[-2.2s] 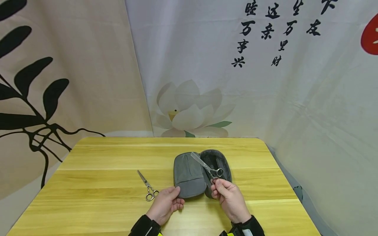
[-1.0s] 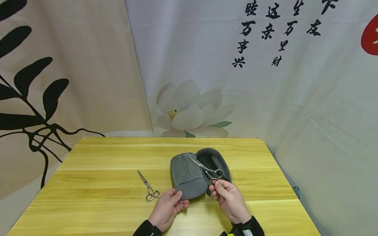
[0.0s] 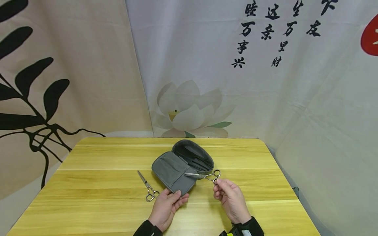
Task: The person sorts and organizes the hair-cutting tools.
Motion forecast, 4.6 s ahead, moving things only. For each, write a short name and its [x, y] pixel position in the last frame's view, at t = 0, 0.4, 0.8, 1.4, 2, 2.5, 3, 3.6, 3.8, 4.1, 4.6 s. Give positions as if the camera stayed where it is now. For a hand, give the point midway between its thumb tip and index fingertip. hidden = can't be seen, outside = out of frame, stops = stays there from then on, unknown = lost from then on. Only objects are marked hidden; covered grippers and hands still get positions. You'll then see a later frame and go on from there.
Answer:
gray zippered tool case: [183, 165] [183, 165] [183, 165] [184, 167] [190, 170] [190, 170] [192, 171] [192, 171] [192, 171] [192, 171] [196, 174]
silver thinning scissors: [203, 176] [202, 175] [200, 179] [199, 182] [197, 183] [195, 182] [196, 182] [197, 182] [197, 182] [196, 181] [199, 183]
left hand: [178, 189] [178, 188] [178, 188] [180, 191] [183, 194] [183, 195] [184, 197] [184, 197] [184, 197] [184, 197] [186, 199]
right hand: [213, 182] [212, 182] [207, 187] [202, 190] [199, 193] [198, 195] [199, 194] [202, 189] stops

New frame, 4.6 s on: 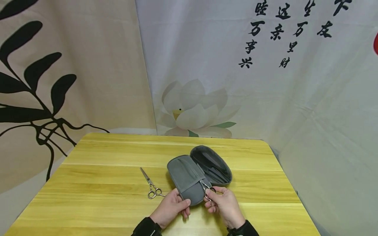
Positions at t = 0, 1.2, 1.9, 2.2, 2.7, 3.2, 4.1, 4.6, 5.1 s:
silver thinning scissors: [202, 182] [197, 179] stops
left hand: [189, 198] [185, 195] [185, 196] [186, 196] [186, 197] [185, 196] [186, 197] [187, 194] [181, 197]
right hand: [206, 189] [201, 195] [200, 194] stops

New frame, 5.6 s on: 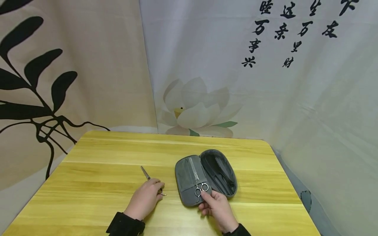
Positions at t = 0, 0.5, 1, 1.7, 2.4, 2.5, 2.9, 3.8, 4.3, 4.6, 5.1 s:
silver hair-cutting scissors: [149, 180] [146, 183] [140, 183] [136, 185] [131, 190] [130, 191] [148, 191] [193, 189] [192, 183] [192, 182] [185, 189]
left hand: [162, 192] [158, 195] [152, 194] [151, 194] [148, 190] [149, 189] [156, 180] [191, 200] [192, 202] [193, 201] [184, 184]
right hand: [198, 194] [198, 197] [202, 202] [201, 203] [204, 209] [202, 212] [196, 215] [196, 202] [197, 199] [200, 196] [198, 200]

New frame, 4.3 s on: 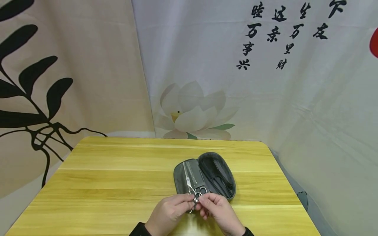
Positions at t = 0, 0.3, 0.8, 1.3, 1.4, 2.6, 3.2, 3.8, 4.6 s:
gray zippered tool case: [205, 180] [205, 180] [205, 180] [205, 180] [205, 180] [205, 180] [205, 180] [204, 181] [196, 177]
silver hair-cutting scissors: [190, 186] [190, 185] [183, 192] [182, 193] [182, 193] [181, 193] [186, 189] [184, 191] [188, 186]
left hand: [191, 205] [191, 205] [182, 188] [179, 189] [179, 189] [179, 191] [166, 181] [179, 188] [176, 188]
right hand: [196, 202] [198, 199] [197, 203] [194, 202] [193, 202] [195, 203] [199, 199] [199, 200] [203, 195]

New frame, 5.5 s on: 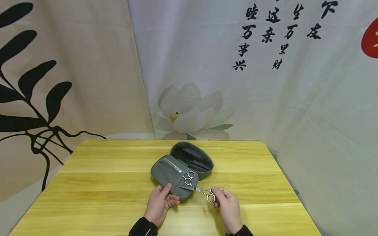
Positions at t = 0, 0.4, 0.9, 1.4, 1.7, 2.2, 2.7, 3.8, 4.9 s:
silver hair-cutting scissors: [197, 189] [196, 189] [184, 191] [182, 191] stops
left hand: [170, 184] [171, 184] [172, 184] [175, 187] [175, 188] [177, 191] [179, 193] [180, 196] [173, 192]
right hand: [209, 190] [210, 191] [197, 202] [192, 205] [191, 206] [192, 207] [193, 204] [192, 207] [191, 207]

